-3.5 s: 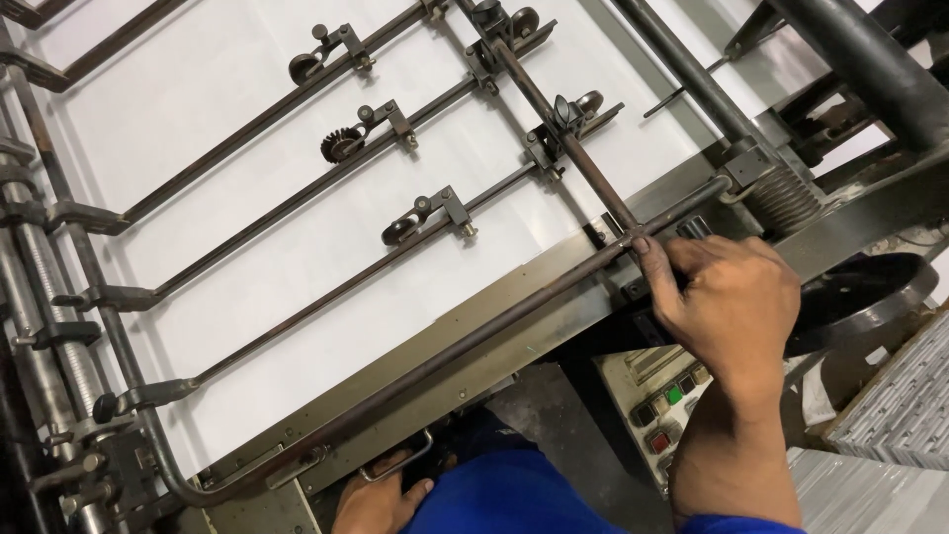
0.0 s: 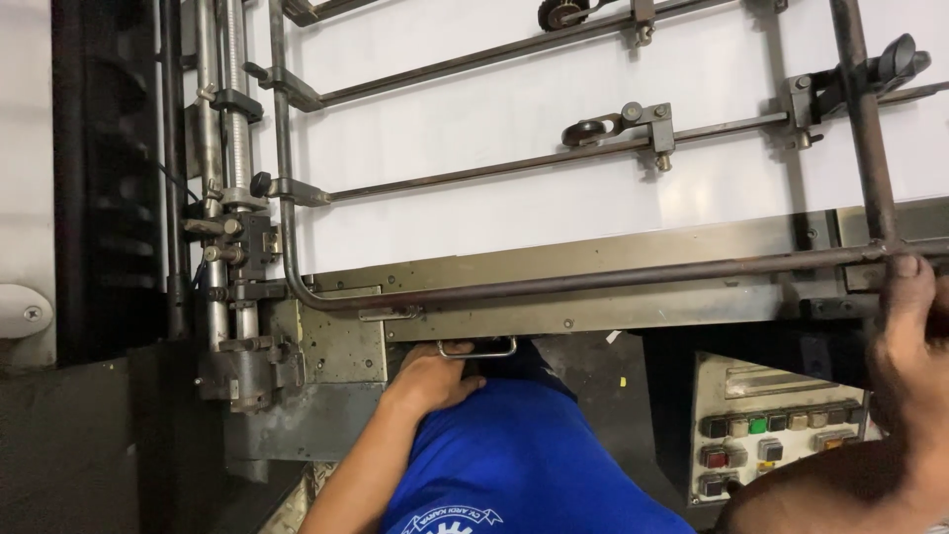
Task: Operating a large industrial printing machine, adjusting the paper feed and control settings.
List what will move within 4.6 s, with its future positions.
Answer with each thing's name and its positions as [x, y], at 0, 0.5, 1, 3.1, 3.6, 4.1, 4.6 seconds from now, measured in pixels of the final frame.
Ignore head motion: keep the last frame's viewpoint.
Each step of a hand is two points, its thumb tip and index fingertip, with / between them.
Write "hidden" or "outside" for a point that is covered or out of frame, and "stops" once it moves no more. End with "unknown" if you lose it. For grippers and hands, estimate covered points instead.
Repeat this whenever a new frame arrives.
left hand: [481, 383]/[468, 343] [478, 381]/[467, 340] [477, 378]/[470, 331] [488, 389]/[474, 368] [492, 404]/[479, 384] [463, 384]/[448, 357] [442, 381]/[423, 342]

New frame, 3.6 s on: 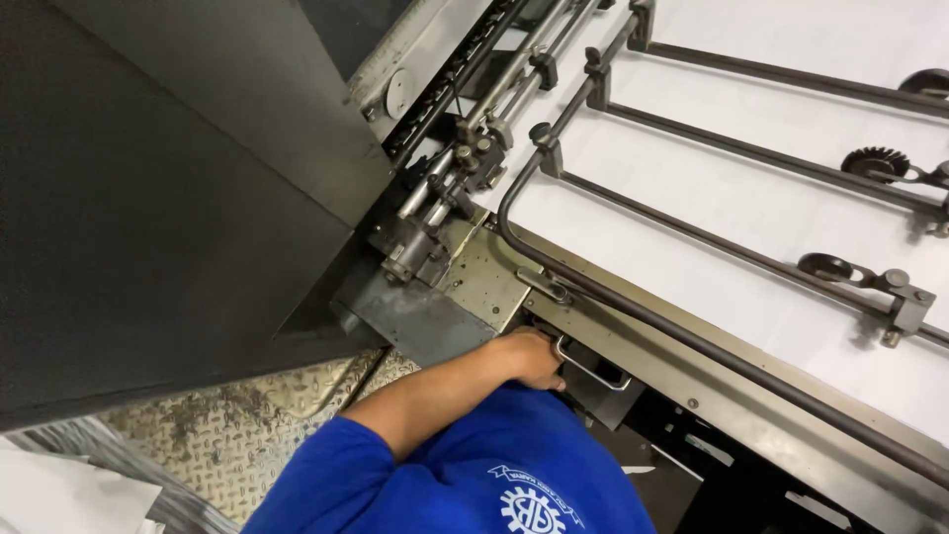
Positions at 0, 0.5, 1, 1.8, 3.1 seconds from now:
left hand: [559, 390]/[551, 368] [553, 353]/[545, 326] [525, 343]/[524, 302] [506, 331]/[518, 292] [542, 357]/[533, 322]

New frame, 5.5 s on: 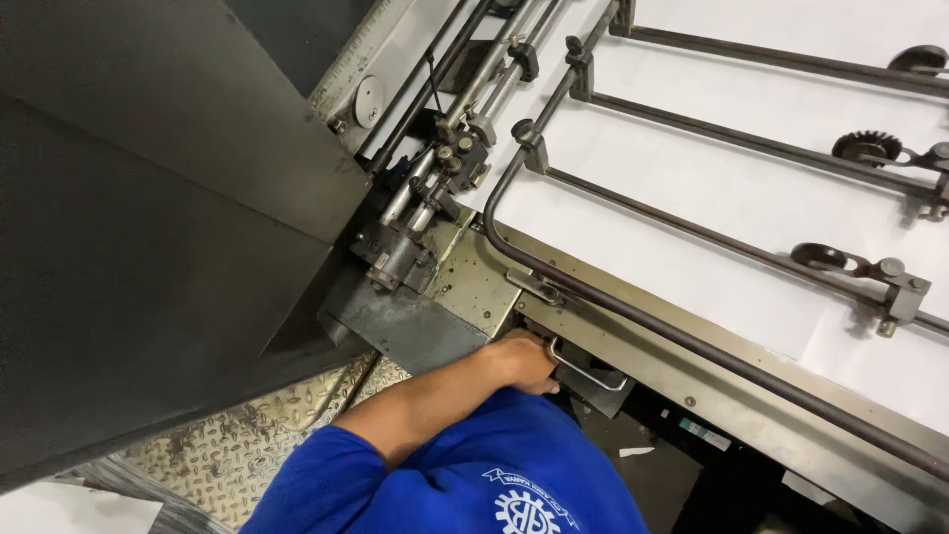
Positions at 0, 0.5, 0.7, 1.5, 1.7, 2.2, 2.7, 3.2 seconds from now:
left hand: [554, 393]/[544, 373] [549, 394]/[546, 368] [551, 389]/[553, 361] [549, 380]/[551, 351] [552, 374]/[552, 342] [550, 368]/[550, 332] [541, 369]/[542, 330] [535, 366]/[537, 328]

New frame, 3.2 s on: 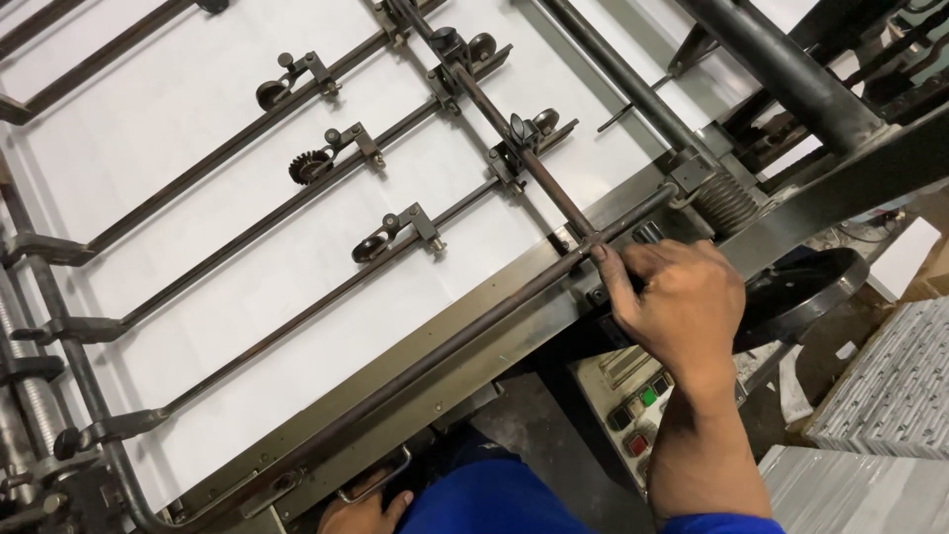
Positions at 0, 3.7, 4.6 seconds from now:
left hand: [407, 497]/[381, 468] [430, 515]/[411, 492] [420, 515]/[401, 490]
right hand: [600, 249]/[628, 268] [617, 246]/[632, 275] [598, 277]/[618, 296]

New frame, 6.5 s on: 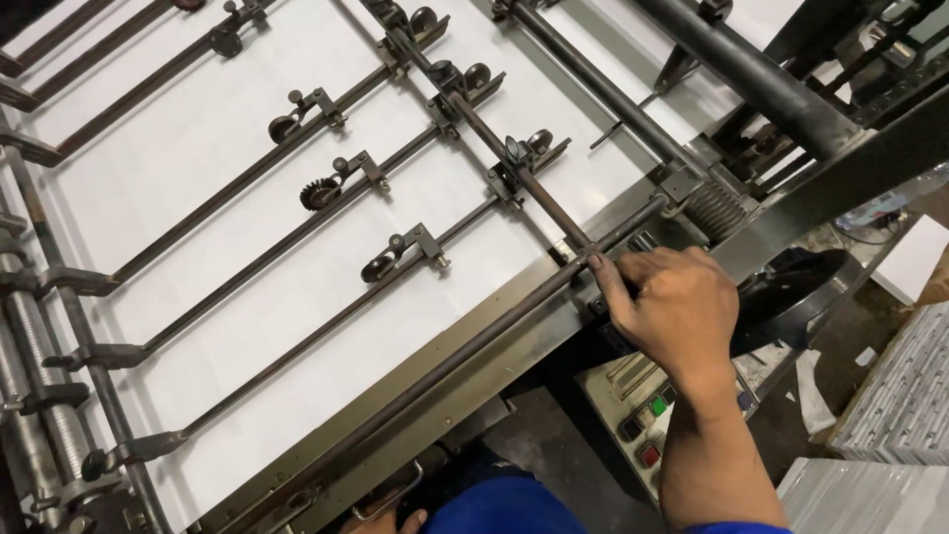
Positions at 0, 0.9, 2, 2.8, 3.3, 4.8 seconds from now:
left hand: [422, 514]/[401, 479] [423, 529]/[399, 512] [420, 533]/[397, 517] [426, 516]/[398, 490] [423, 511]/[396, 484] [421, 510]/[394, 497]

